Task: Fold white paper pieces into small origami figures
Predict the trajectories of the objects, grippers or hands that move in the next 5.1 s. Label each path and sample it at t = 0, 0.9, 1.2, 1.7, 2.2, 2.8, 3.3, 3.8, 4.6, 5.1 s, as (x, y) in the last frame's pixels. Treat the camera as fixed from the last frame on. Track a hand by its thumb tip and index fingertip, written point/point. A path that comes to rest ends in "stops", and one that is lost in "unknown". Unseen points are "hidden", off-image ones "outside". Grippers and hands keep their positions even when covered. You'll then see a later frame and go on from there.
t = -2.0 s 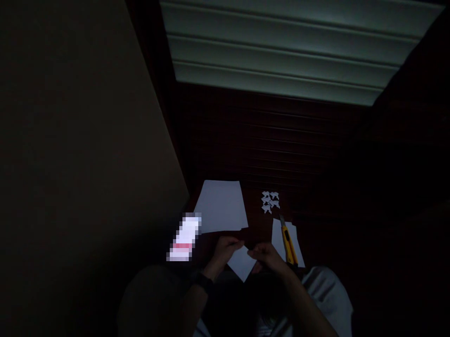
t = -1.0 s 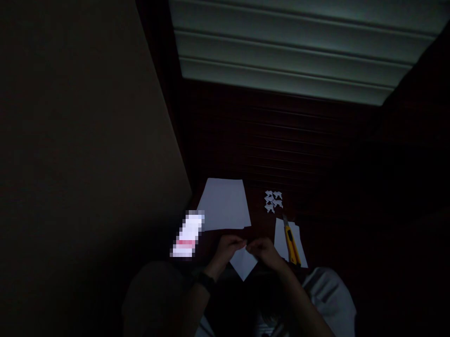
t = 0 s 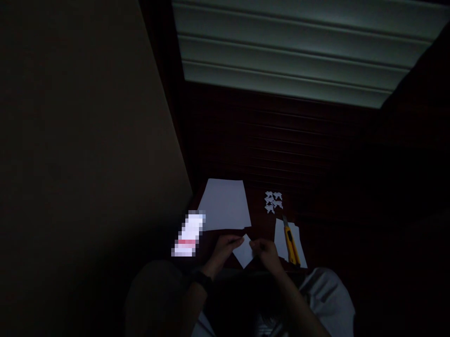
small white folded paper: (244, 252) (260, 246) (249, 258) (243, 263) (243, 258) (242, 251) (246, 250) stops
right hand: (253, 243)/(252, 250) (267, 231)/(266, 237) (252, 240)/(251, 246) (251, 248)/(248, 252) (263, 252)/(259, 259) (255, 260)/(251, 241) (257, 252)/(253, 240) (260, 243)/(254, 245) (258, 245)/(255, 248) (256, 249)/(254, 252)

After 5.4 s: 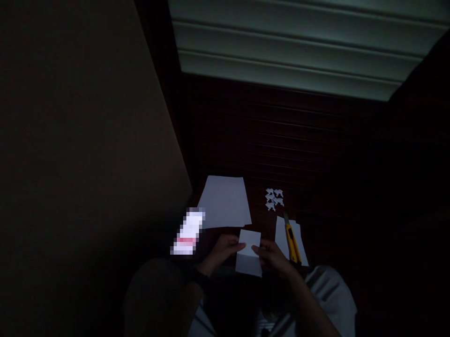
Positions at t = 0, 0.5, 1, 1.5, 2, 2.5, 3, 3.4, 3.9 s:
small white folded paper: (249, 253) (250, 250) (250, 250) (245, 255) (242, 260) stops
left hand: (244, 245)/(245, 246) (244, 245)/(247, 242) (242, 242)/(247, 239) (242, 241)/(244, 236) (247, 245)/(247, 240) (249, 252)/(250, 244) stops
right hand: (257, 248)/(252, 248) (257, 249)/(253, 243) (260, 251)/(254, 249) (261, 251)/(255, 245) (252, 251)/(253, 234) (254, 249)/(253, 241) stops

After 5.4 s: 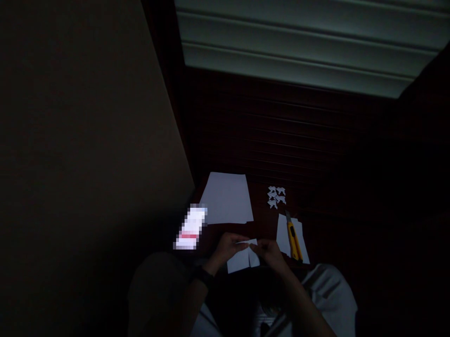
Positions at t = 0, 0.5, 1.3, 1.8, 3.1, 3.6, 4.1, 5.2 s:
small white folded paper: (243, 256) (242, 256) (243, 253) (242, 253) (243, 254) (244, 254) (244, 253) (252, 253)
right hand: (254, 245)/(254, 252) (251, 253)/(252, 246) (252, 253)/(251, 241) (253, 249)/(250, 244) (256, 244)/(251, 244) (256, 245)/(251, 243) (254, 247)/(251, 244) (260, 246)/(258, 238)

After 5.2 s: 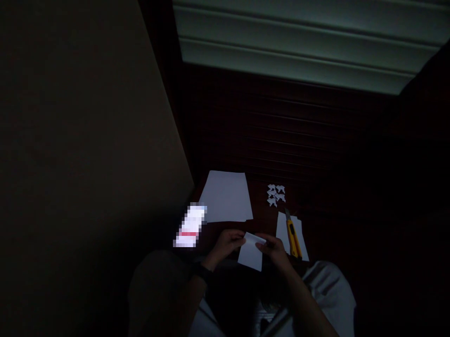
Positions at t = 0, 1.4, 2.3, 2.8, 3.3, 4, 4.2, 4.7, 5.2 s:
small white folded paper: (252, 251) (251, 250) (254, 249) (250, 256) (244, 261) (246, 253) (245, 253) (245, 256) (245, 257)
right hand: (259, 244)/(257, 236) (254, 248)/(253, 237) (259, 242)/(256, 236) (259, 238)/(258, 251) (253, 250)/(252, 250) (254, 243)/(256, 248) stops

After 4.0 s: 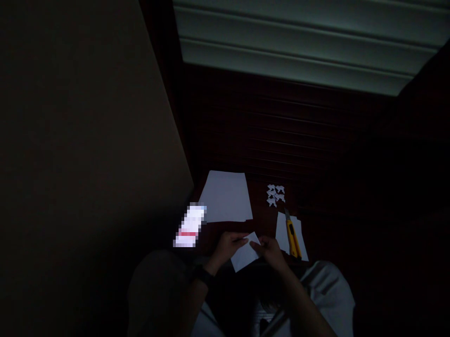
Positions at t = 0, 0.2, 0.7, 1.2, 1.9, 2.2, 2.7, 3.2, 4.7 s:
left hand: (247, 241)/(250, 234) (247, 240)/(250, 234) (249, 240)/(251, 238) (251, 243)/(252, 242) (248, 238)/(250, 238) (247, 236)/(248, 234) (247, 238)/(247, 239) stops
right hand: (254, 243)/(256, 248) (253, 242)/(255, 248) (253, 243)/(255, 250) (256, 239)/(256, 247) (255, 239)/(259, 249) (253, 244)/(258, 250) (255, 244)/(255, 243) (257, 240)/(257, 237) (260, 241)/(260, 229)

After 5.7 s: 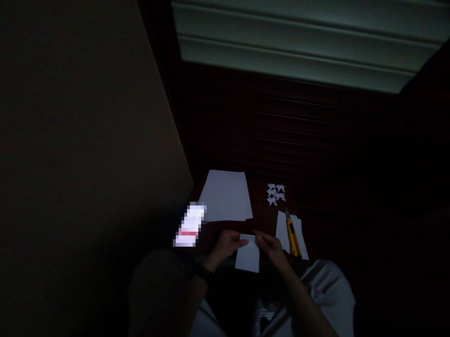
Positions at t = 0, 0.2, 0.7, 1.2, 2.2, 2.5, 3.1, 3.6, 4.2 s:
small white folded paper: (247, 254) (247, 254) (247, 255) (246, 258) (241, 257) (242, 256) (242, 256) (239, 266) (241, 262)
right hand: (260, 239)/(254, 233) (259, 239)/(254, 235) (258, 240)/(254, 238) (253, 239)/(252, 240) (253, 242)/(256, 249) (253, 242)/(256, 250) (255, 244)/(255, 251) (254, 248)/(255, 256) (257, 245)/(254, 250)

